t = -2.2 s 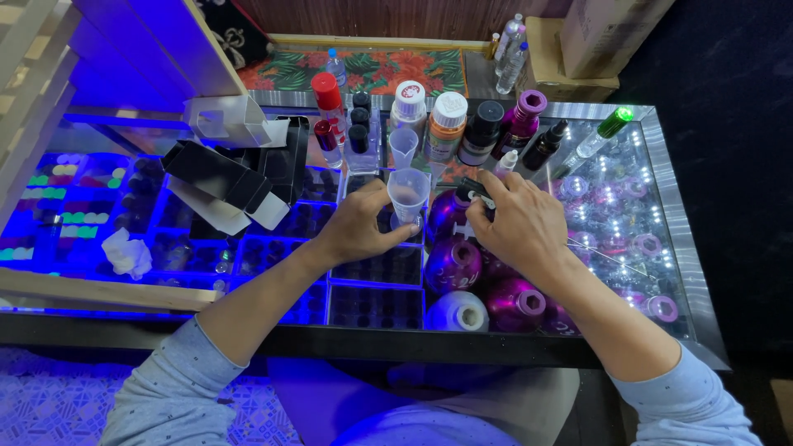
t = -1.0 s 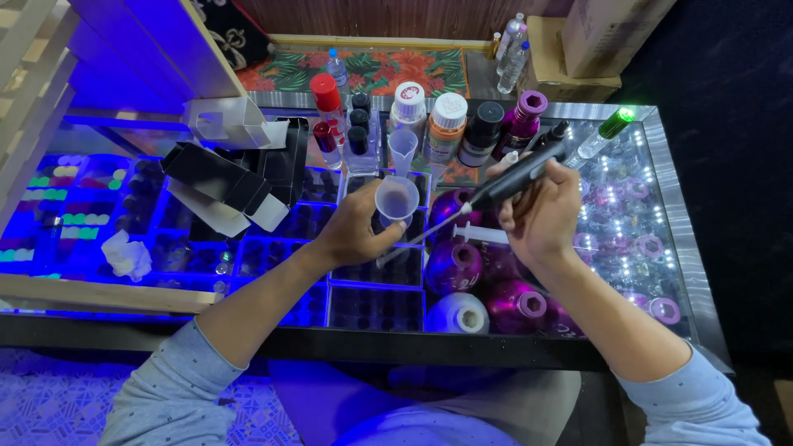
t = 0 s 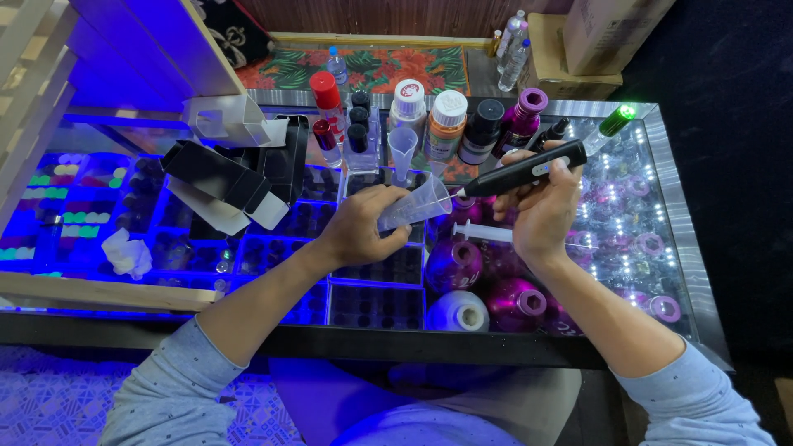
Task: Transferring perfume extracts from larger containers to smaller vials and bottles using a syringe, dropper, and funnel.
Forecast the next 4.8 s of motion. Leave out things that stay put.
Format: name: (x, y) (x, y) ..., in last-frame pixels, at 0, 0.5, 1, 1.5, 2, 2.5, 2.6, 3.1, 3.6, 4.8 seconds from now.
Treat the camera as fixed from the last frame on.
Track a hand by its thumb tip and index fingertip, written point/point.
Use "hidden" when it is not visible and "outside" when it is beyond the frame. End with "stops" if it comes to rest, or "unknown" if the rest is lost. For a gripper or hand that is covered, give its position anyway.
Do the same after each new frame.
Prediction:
black handheld electric mixer: (522, 171) (515, 171) (515, 170) (515, 170) (517, 168) (517, 169) (516, 169) (516, 170) (514, 169) (548, 159)
right hand: (562, 162)/(550, 147) (558, 163)/(546, 148) (559, 160)/(546, 145) (558, 160)/(546, 144) (559, 160)/(546, 144) (558, 159)/(546, 144) (557, 159)/(545, 145) (557, 159)/(545, 144) (555, 158)/(541, 145) (600, 154)/(579, 137)

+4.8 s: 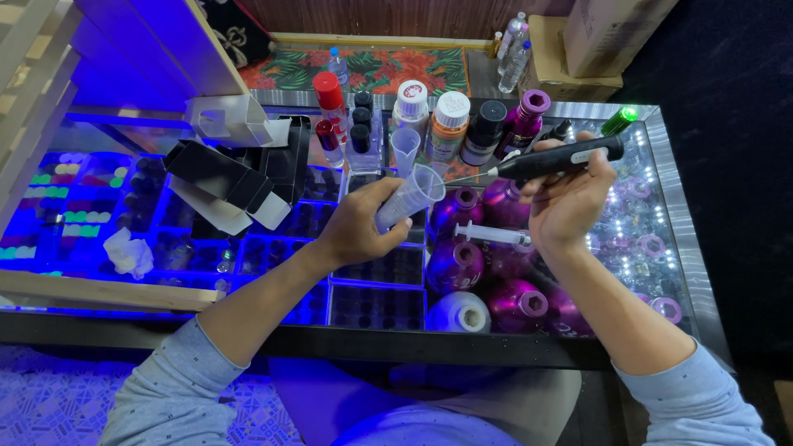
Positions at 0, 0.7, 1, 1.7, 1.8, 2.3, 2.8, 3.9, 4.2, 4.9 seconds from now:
clear plastic conical measuring cup: (413, 196) (402, 193) (402, 193) (404, 196) (405, 196) (413, 188) (414, 184) (421, 175) stops
black handheld electric mixer: (555, 160) (552, 157) (533, 174) (480, 203) (480, 202) (527, 221) stops
small dark glass bottle: (550, 138) (550, 138) (550, 138) (550, 138) (550, 138) (550, 138) (553, 149) (428, 228) (426, 229) (424, 235)
black dropper cap with glass pipette: (563, 128) (563, 128) (563, 128) (563, 128) (563, 128) (563, 128) (594, 130) (433, 217) (433, 218) (439, 224)
left hand: (412, 222)/(413, 190) (410, 215)/(407, 188) (414, 220)/(404, 197) (412, 221)/(391, 206) (403, 224)/(383, 208) (407, 222)/(395, 214) (405, 216)/(398, 212) (437, 247)/(429, 220) (435, 248)/(430, 223) (436, 253)/(426, 228)
right hand: (603, 155)/(582, 138) (598, 152)/(566, 140) (572, 131)/(528, 140) (466, 208)/(464, 182) (468, 208)/(467, 184) (550, 144)/(545, 134) (575, 146)/(568, 141) (425, 230)/(432, 201) (425, 224)/(429, 205) (435, 227)/(431, 202)

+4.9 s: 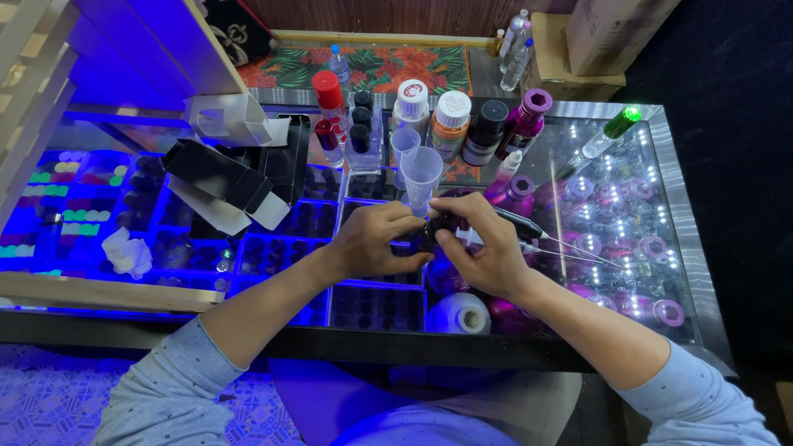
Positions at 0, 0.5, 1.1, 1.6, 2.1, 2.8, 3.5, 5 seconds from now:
black dropper cap with glass pipette: (439, 225) (440, 223) (439, 218) (442, 217) (442, 224) (476, 200) (487, 180) (495, 171)
left hand: (436, 255)/(426, 229) (426, 256)/(417, 232) (423, 251)/(414, 230) (420, 254)/(411, 233) (419, 256)/(410, 237) (423, 254)/(413, 233) (432, 249)/(422, 222) (418, 211)/(408, 187)
right hand: (435, 229)/(431, 203) (439, 226)/(447, 193) (438, 222)/(448, 197) (453, 209)/(445, 200) (450, 211)/(443, 210) (493, 195)/(481, 186) (509, 175)/(493, 168) (519, 173)/(505, 163)

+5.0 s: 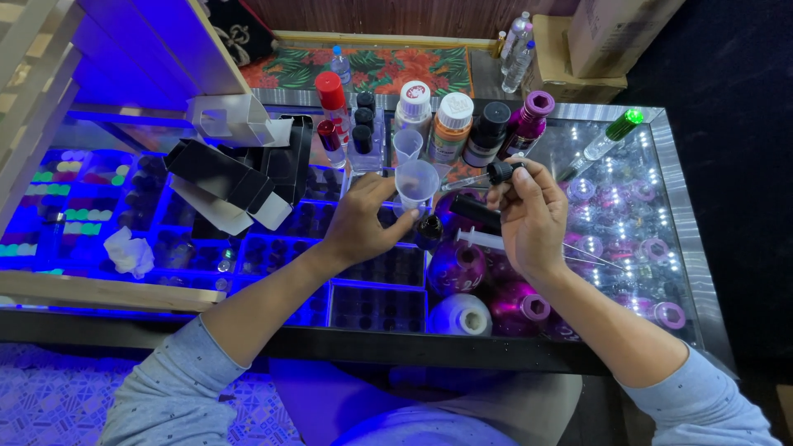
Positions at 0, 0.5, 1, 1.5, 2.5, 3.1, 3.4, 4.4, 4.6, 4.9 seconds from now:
left hand: (419, 212)/(410, 188) (404, 214)/(407, 190) (396, 215)/(406, 192) (395, 216)/(405, 192) (421, 211)/(407, 194) (420, 215)/(419, 182) stops

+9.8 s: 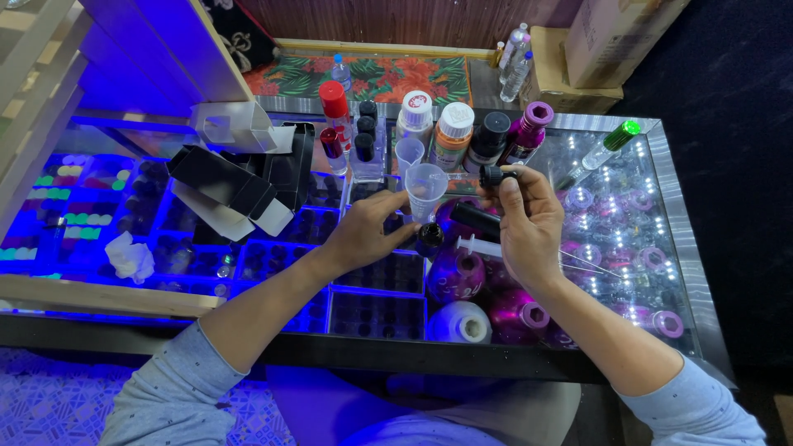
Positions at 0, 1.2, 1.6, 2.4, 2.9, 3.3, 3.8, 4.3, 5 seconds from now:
small dark glass bottle: (429, 240) (429, 240) (428, 240) (427, 238) (426, 239) (423, 242) (425, 244) (505, 224) (544, 163)
black dropper cap with glass pipette: (489, 176) (489, 190) (480, 200) (435, 227) (434, 230) (433, 234) (434, 237) (529, 193) (568, 141)
left hand: (422, 227)/(420, 195) (416, 217)/(415, 190) (421, 229)/(414, 217) (435, 253)/(431, 223) (431, 254)/(433, 224) (433, 257)/(434, 225) (432, 259)/(436, 226) (425, 236)/(418, 231) (414, 222)/(406, 206)
right hand: (509, 183)/(502, 172) (515, 187)/(500, 175) (502, 194)/(491, 178) (446, 232)/(435, 209) (438, 239)/(448, 219) (433, 243)/(446, 224) (430, 245)/(429, 224) (523, 192)/(512, 189) (563, 146)/(566, 137)

